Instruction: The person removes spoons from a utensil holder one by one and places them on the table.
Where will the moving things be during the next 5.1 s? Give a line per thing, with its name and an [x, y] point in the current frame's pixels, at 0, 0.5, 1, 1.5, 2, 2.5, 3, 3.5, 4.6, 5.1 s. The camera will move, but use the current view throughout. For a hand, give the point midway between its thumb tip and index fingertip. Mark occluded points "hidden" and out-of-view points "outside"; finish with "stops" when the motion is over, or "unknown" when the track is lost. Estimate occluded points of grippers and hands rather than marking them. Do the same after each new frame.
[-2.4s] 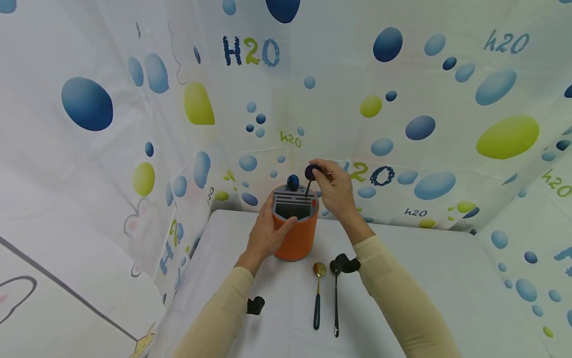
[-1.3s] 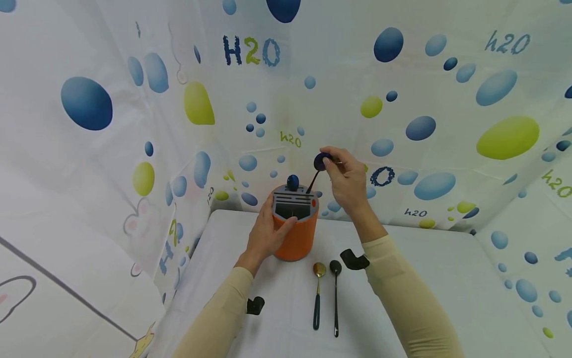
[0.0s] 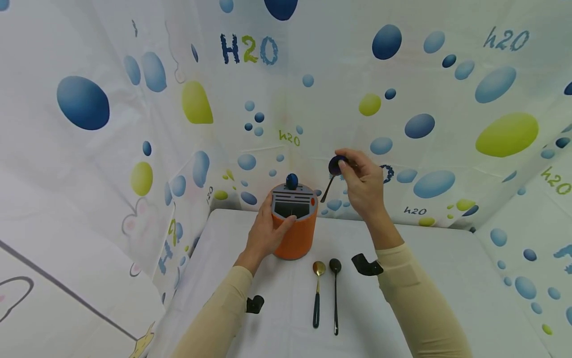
purple metal spoon: [331, 179] [332, 186] [334, 198] [339, 209] [340, 215] [343, 225] [346, 237] [349, 245] [352, 256] [354, 268]
right hand: [331, 158] [332, 165] [334, 175] [336, 185] [338, 191] [341, 198] [343, 207] [343, 213] [346, 223] [347, 233]

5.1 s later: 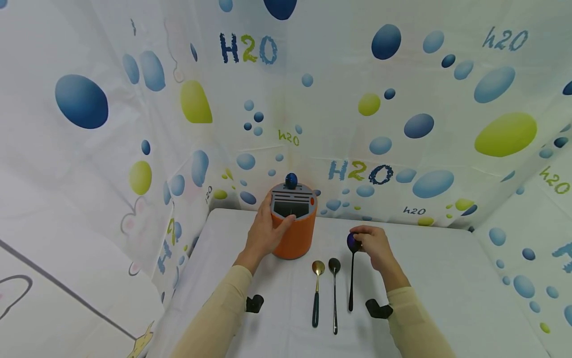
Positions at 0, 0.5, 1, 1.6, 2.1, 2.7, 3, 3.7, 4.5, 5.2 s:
purple metal spoon: [353, 267] [353, 274] [353, 280] [351, 282] [350, 284] [350, 287] stops
right hand: [346, 233] [346, 239] [346, 245] [344, 248] [343, 249] [342, 252] [342, 254] [340, 256] [342, 259] [344, 260]

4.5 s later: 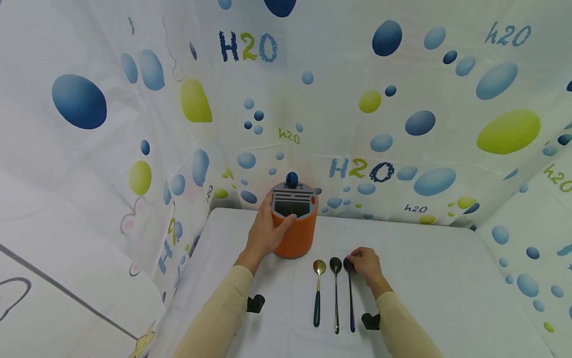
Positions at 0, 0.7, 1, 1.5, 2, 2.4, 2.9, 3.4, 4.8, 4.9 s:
right hand: [343, 257] [345, 258] [346, 259] [346, 259] [346, 259] [347, 259] [346, 252] [337, 242] [324, 220] [323, 219]

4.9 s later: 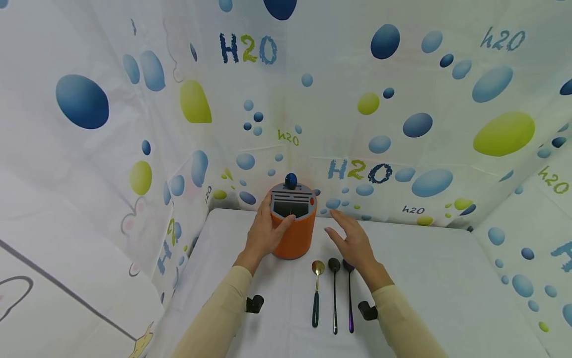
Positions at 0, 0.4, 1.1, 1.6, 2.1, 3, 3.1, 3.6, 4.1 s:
right hand: [322, 220] [319, 215] [314, 210] [312, 206] [310, 199] [299, 190] [299, 189] [296, 186] [292, 184]

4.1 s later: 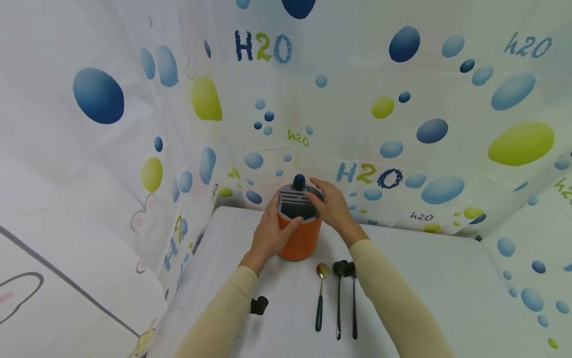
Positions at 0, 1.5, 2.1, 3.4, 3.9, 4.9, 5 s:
right hand: [301, 186] [291, 178] stops

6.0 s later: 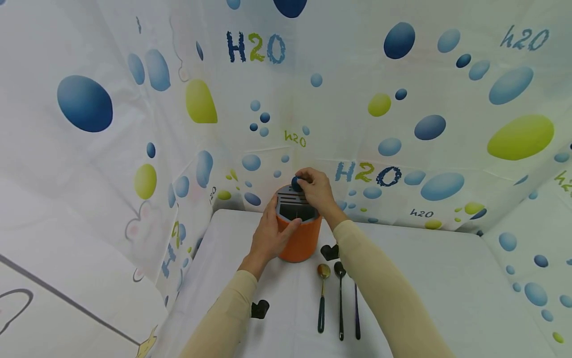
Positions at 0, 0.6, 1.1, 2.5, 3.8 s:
blue metal spoon: [297, 184] [296, 180] [297, 178] [297, 175] [298, 171]
right hand: [290, 177] [290, 174] [290, 172] [289, 165] [291, 157]

